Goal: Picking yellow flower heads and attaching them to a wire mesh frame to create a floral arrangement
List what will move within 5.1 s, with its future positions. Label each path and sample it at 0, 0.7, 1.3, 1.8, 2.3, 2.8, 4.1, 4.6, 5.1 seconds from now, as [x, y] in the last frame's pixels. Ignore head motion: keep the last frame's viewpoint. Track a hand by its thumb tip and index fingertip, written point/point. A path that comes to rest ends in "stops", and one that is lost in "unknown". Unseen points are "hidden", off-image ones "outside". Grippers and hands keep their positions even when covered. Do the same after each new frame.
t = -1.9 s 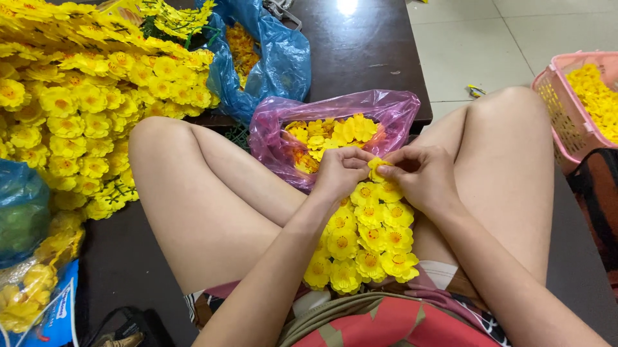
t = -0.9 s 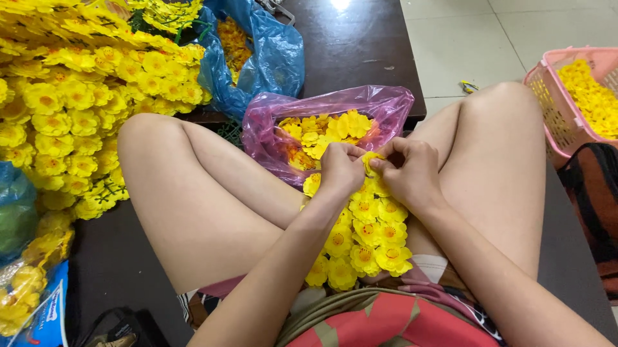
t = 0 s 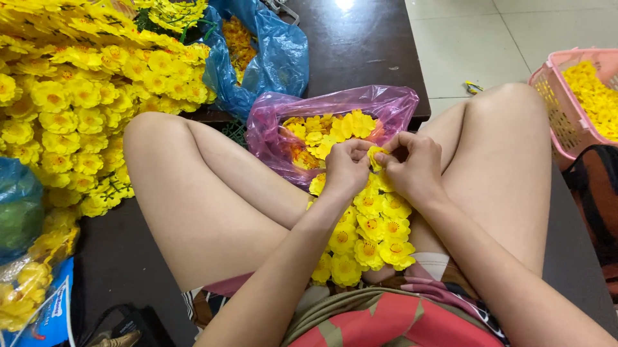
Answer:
yellow flower head: [377, 158] [388, 152] [378, 180] stops
left hand: [366, 157]/[372, 147] [358, 149]/[369, 137] [289, 164]/[297, 151] [290, 165]/[291, 158] [300, 155]/[299, 157] [321, 138]/[323, 140] [314, 131]/[311, 126] [325, 122]/[322, 118] [331, 120]/[329, 114]
right hand: [379, 157]/[380, 150] [390, 152]/[396, 146] [347, 137]/[344, 129] [322, 123]/[324, 121] [326, 125]/[334, 119] [352, 137]/[348, 130] [338, 134]/[329, 125] [328, 128]/[330, 119] [329, 133]/[334, 121]

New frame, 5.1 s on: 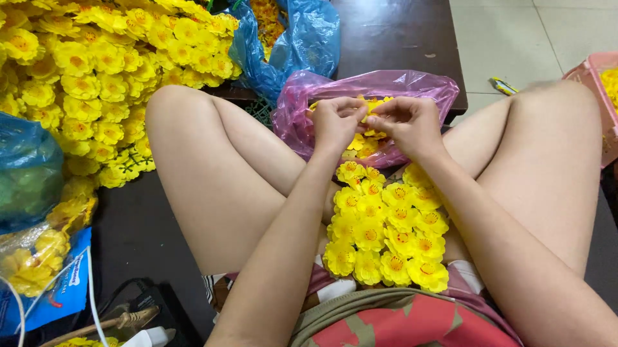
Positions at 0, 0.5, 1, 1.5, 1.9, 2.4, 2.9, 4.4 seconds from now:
yellow flower head: [367, 118] [369, 118] [384, 115] [398, 111] [409, 108] [395, 105] [398, 105] [368, 109]
left hand: [366, 106]/[364, 100] [368, 111]/[373, 104] [373, 115]/[379, 107] [366, 114]/[370, 101] [380, 127]/[375, 110] [364, 106]/[357, 98] [369, 108]/[359, 103] [362, 108]/[359, 105]
right hand: [364, 120]/[372, 107] [365, 118]/[371, 109] [374, 121]/[383, 114] [378, 116]/[386, 112] [400, 105]/[404, 102] [383, 110]/[392, 93] [383, 112]/[397, 96] [366, 115]/[370, 105]

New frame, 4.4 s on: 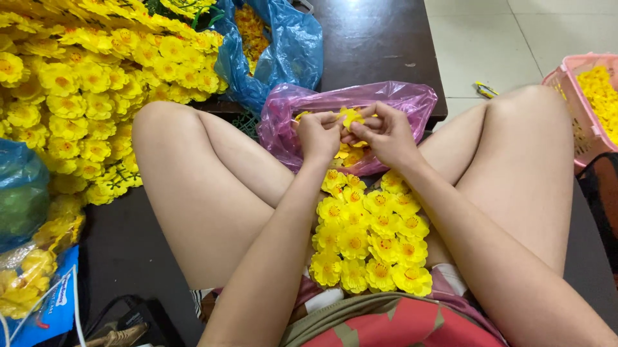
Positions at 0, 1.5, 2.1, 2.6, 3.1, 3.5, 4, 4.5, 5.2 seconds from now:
yellow flower head: [351, 119] [356, 116] [360, 116] [362, 118] [364, 114] [366, 117] [367, 119] [392, 113] [380, 116]
left hand: [346, 117]/[343, 114] [349, 117]/[346, 110] [355, 117]/[358, 110] [353, 118]/[356, 109] [357, 112]/[358, 107] [359, 116]/[359, 112] [353, 122]/[355, 110] [363, 145]/[353, 126] [363, 131]/[361, 127]
right hand: [349, 124]/[352, 114] [356, 123]/[365, 115] [357, 119]/[366, 114] [357, 120]/[366, 114] [362, 117]/[373, 112] [366, 114]/[374, 107] [355, 123]/[360, 110] [375, 111]/[382, 104] [363, 126]/[374, 105]

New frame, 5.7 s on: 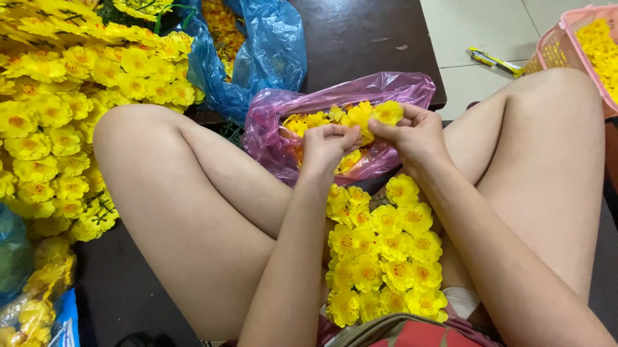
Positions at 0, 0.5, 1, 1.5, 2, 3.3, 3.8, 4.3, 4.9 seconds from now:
yellow flower head: [387, 113] [407, 99] [387, 104] [389, 110] [415, 88] [367, 126] [371, 126] [377, 123] [379, 122]
left hand: [360, 126]/[353, 130] [359, 143]/[350, 126] [360, 131]/[351, 125] [352, 117]/[350, 121] [354, 124]/[348, 128] [366, 121]/[364, 114] [362, 123]/[363, 114] [360, 126]/[352, 115] [363, 127]/[351, 112]
right hand: [367, 122]/[379, 105] [383, 102]/[400, 89] [366, 113]/[380, 90] [362, 126]/[378, 99] [401, 84]/[404, 74] [365, 128]/[374, 121] [364, 129]/[378, 110] [371, 122]/[384, 103] [369, 120]/[385, 102]

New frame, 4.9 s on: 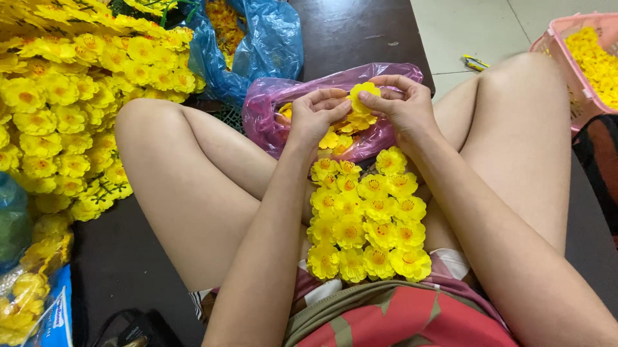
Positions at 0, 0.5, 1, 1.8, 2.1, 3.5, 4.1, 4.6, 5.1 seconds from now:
mesh panel of yellow flowers: [367, 219] [367, 219] [367, 221] [379, 225] [376, 224] [378, 220] [373, 214] [373, 186] [406, 127]
yellow flower head: [365, 97] [363, 99] [359, 119] [395, 156] [388, 154] [381, 149] [372, 148] [382, 109] hidden
left hand: [350, 102]/[340, 90] [349, 98]/[341, 89] [367, 175]/[359, 170] [373, 163]/[378, 154] [378, 160]/[380, 150] [370, 152]/[370, 135] [361, 155]/[365, 138] [368, 103]/[366, 107] [376, 113]/[383, 117]
right hand: [356, 93]/[370, 79] [355, 96]/[368, 83] [353, 115]/[359, 111] [390, 167]/[393, 148] [388, 162]/[394, 146] [381, 153]/[385, 142] [373, 150]/[375, 139] [383, 109]/[389, 104] [450, 44]/[403, 58]

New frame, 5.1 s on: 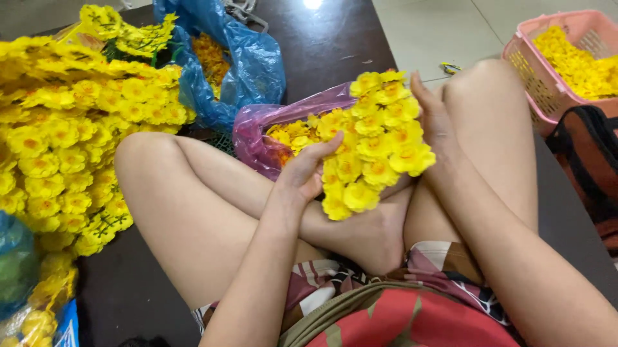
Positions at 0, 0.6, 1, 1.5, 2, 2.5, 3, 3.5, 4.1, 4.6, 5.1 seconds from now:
mesh panel of yellow flowers: [373, 143] [336, 138] [335, 123] [313, 119] [338, 131] [338, 128] [351, 138] [362, 157] [345, 174] outside hidden
left hand: [349, 131]/[358, 134] [284, 115]/[301, 107] [282, 110]/[299, 118] [226, 112]/[276, 100] [260, 105]/[326, 95] [284, 100]/[317, 96] [314, 115]/[333, 110] [256, 110]/[326, 113] [308, 159]/[308, 143] [100, 51]/[118, 66] [230, 177]/[192, 160]
right hand: [400, 69]/[366, 81] [356, 120]/[344, 129] [408, 72]/[336, 93] [368, 101]/[354, 106] [378, 101]/[380, 102] [376, 96]/[361, 113] [371, 116]/[364, 118] [368, 116]/[357, 117] [375, 96]/[354, 112] [374, 108]/[362, 120] [375, 108]/[369, 117]

